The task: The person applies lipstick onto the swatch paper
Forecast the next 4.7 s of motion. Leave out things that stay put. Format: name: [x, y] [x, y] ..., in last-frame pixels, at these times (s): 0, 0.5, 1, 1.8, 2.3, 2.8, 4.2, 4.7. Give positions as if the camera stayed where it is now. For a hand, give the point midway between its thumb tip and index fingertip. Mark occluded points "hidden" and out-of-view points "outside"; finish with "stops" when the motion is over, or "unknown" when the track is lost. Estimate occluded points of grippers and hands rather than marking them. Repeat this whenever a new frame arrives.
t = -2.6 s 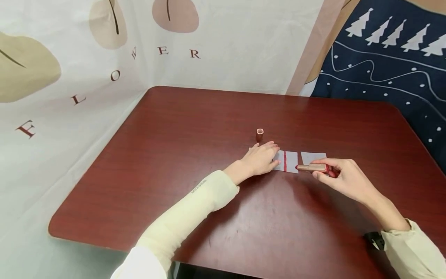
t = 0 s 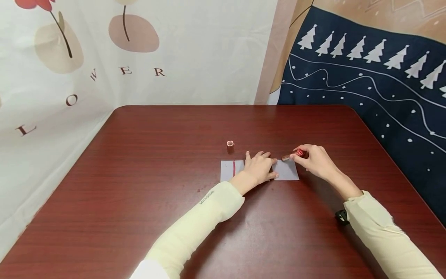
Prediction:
red and gold lipstick: [293, 155] [293, 156] [295, 157] [296, 159] [296, 160] [296, 161] [297, 164] [297, 165]
right hand: [286, 156] [287, 156] [287, 158] [287, 160] [287, 161] [287, 163] [288, 167] [289, 168]

